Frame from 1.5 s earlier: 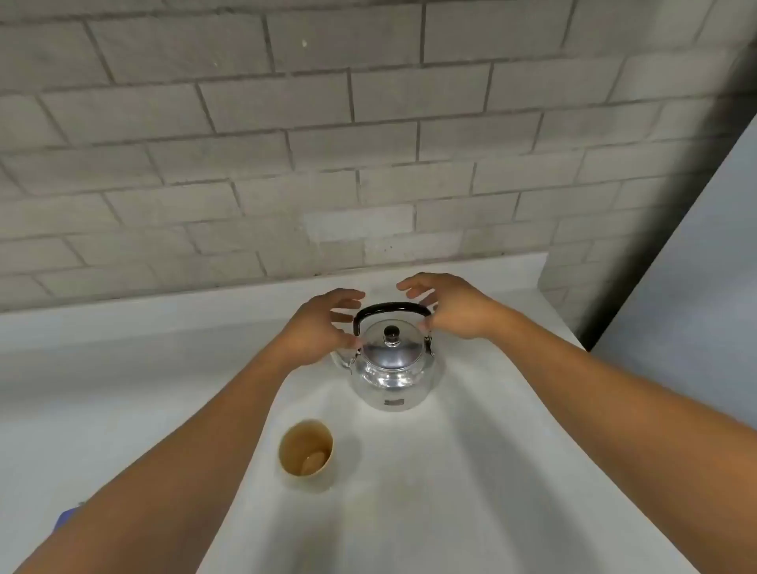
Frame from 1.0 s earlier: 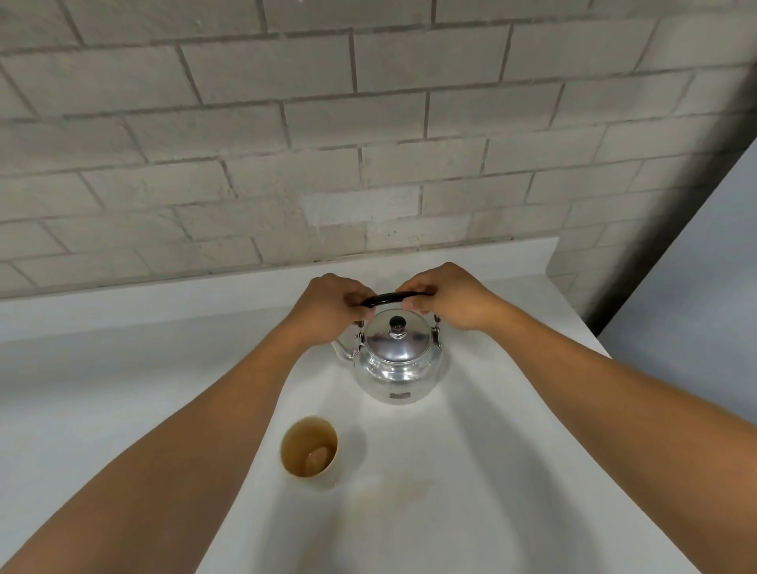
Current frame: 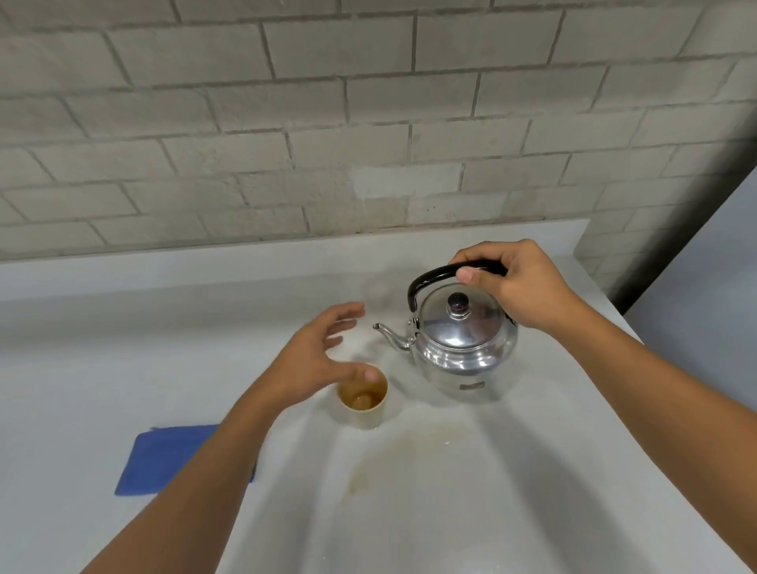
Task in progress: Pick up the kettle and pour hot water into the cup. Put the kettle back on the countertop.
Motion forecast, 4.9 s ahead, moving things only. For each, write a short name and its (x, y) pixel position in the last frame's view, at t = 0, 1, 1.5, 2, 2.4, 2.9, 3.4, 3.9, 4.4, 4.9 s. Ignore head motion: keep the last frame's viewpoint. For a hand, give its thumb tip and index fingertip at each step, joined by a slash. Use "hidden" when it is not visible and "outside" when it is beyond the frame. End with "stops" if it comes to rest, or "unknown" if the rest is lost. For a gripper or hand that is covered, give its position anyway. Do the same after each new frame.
silver kettle with black handle: (461, 337) (473, 365) (481, 358) (482, 353) (482, 349) (481, 348) (483, 348) (488, 365) (482, 365) (469, 319)
left hand: (379, 379)/(365, 310) (380, 421)/(356, 369) (379, 421)/(356, 371) (377, 423)/(355, 372) (379, 422)/(356, 372) (379, 422)/(357, 371) (380, 421)/(357, 371) (380, 423)/(357, 372) (327, 402)/(319, 335) (411, 288)/(414, 259)
right hand: (458, 270)/(451, 265) (433, 319)/(425, 317) (432, 316)/(426, 315) (428, 314)/(423, 314) (422, 318)/(418, 317) (417, 318)/(414, 315) (419, 316)/(416, 313) (455, 314)/(449, 307) (478, 306)/(474, 298) (476, 260)/(470, 253)

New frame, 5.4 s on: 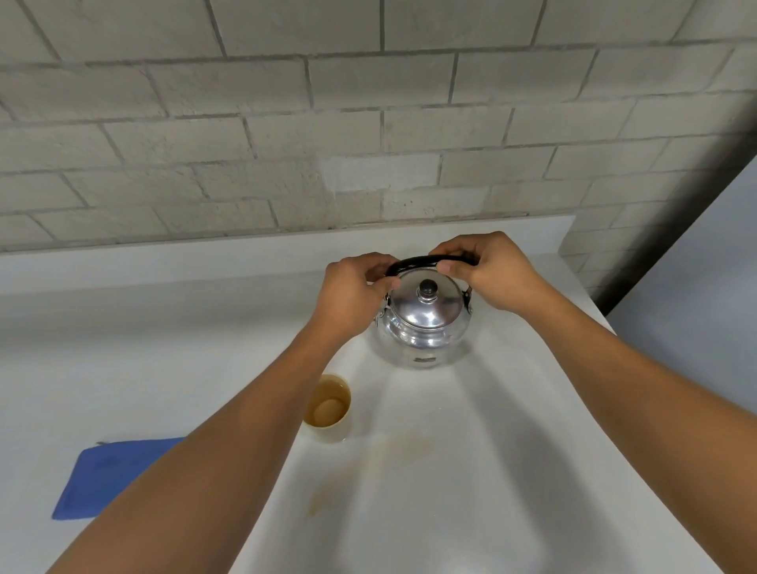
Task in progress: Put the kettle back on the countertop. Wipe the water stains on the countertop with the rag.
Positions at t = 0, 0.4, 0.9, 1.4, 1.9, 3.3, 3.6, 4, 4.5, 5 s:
silver kettle with black handle: (425, 316) (423, 323) (421, 326) stops
blue folded rag: (109, 473) (109, 473) (109, 473) (109, 473) (109, 473) (191, 550) outside outside outside (427, 466)
left hand: (391, 283)/(396, 266) (389, 291)/(393, 278) (387, 293)/(392, 279) (305, 330)/(312, 310) (126, 439)/(153, 422) (153, 518)/(165, 509) (268, 564)/(280, 550) (305, 561)/(312, 538) outside/(218, 520) outside/(219, 507)
right hand: (441, 264)/(432, 256) (439, 274)/(430, 266) (436, 275)/(426, 267) (355, 299)/(345, 289) (190, 426)/(187, 416) (278, 495)/(273, 491) (387, 530)/(380, 518) (441, 527)/(443, 499) (399, 557)/(439, 524) (418, 464)/(426, 430)

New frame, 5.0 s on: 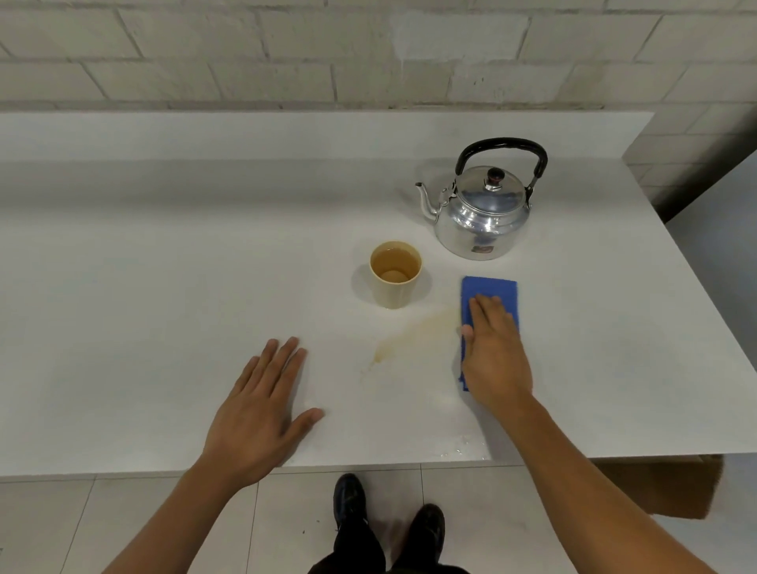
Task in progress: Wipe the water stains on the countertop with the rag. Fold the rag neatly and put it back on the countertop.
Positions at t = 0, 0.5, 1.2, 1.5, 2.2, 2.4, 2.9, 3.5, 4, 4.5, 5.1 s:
blue folded rag: (488, 325) (497, 378) (414, 387) (437, 357) (418, 384) (394, 357) (353, 413) (445, 357) (454, 369) (461, 374) (422, 368)
left hand: (317, 405)/(297, 347) (319, 405)/(301, 342) (323, 416)/(300, 341) (323, 416)/(300, 342) (322, 427)/(296, 341) (316, 429)/(289, 340) (315, 431)/(280, 338) (318, 409)/(288, 335) (438, 386)/(412, 377) (446, 402)/(430, 385) (415, 409)/(401, 396)
right hand: (473, 330)/(481, 304) (497, 391)/(494, 353) (425, 408)/(404, 374) (438, 368)/(433, 334) (427, 403)/(413, 369) (392, 380)/(386, 336) (374, 444)/(340, 407) (432, 346)/(441, 320) (454, 320)/(454, 293) (470, 330)/(469, 327) (428, 324)/(426, 325)

